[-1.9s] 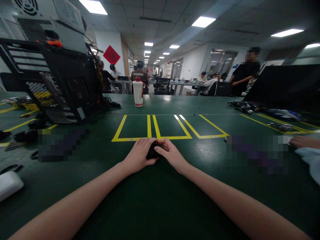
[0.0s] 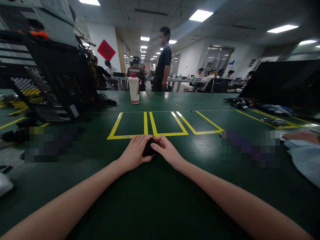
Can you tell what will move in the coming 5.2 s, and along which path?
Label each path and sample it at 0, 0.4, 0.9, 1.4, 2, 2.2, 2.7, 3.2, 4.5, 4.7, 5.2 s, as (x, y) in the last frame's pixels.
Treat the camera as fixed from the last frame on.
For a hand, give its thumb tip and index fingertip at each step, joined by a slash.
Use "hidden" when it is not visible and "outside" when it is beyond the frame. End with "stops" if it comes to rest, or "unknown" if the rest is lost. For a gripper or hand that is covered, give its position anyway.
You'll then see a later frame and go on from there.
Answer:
right hand: (153, 145)/(152, 141) (152, 152)/(152, 141) (153, 147)/(151, 141) (152, 146)/(151, 139) (153, 147)/(153, 141) (153, 149)/(151, 140) (153, 146)/(151, 139) (153, 145)/(152, 141) (154, 146)/(153, 141) (153, 147)/(152, 140) (154, 144)/(153, 140)

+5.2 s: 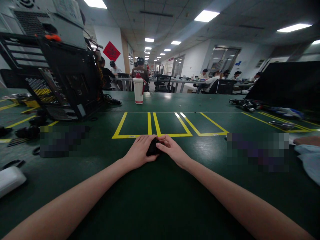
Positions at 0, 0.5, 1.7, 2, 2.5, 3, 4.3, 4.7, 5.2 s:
right hand: (158, 145)/(157, 140) (158, 148)/(159, 141) (157, 151)/(157, 140) (159, 143)/(157, 140) (157, 153)/(157, 140) (158, 146)/(157, 140) (158, 152)/(159, 140) (158, 144)/(158, 139) (158, 143)/(158, 140)

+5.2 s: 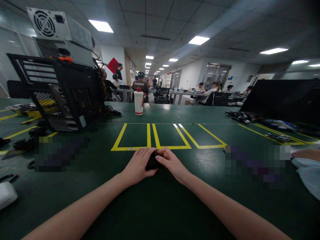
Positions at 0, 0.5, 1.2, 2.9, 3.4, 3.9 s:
black computer mouse: (153, 161) (152, 161) (147, 159) hidden hidden outside
left hand: (156, 169)/(158, 151) (154, 169)/(157, 151) (153, 165)/(151, 152) unknown
right hand: (158, 157)/(158, 153) (157, 166)/(156, 155) (160, 175)/(158, 160) outside (164, 181)/(160, 174) (157, 184)/(153, 178)

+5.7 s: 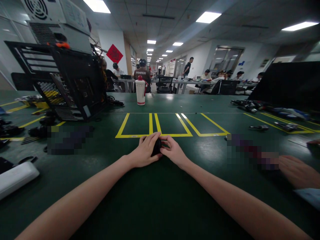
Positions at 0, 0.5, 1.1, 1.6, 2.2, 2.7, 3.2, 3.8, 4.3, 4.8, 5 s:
left hand: (160, 154)/(162, 133) (161, 156)/(163, 136) (160, 155)/(160, 136) (160, 155)/(160, 137) (160, 155)/(160, 137) (160, 155)/(161, 137) stops

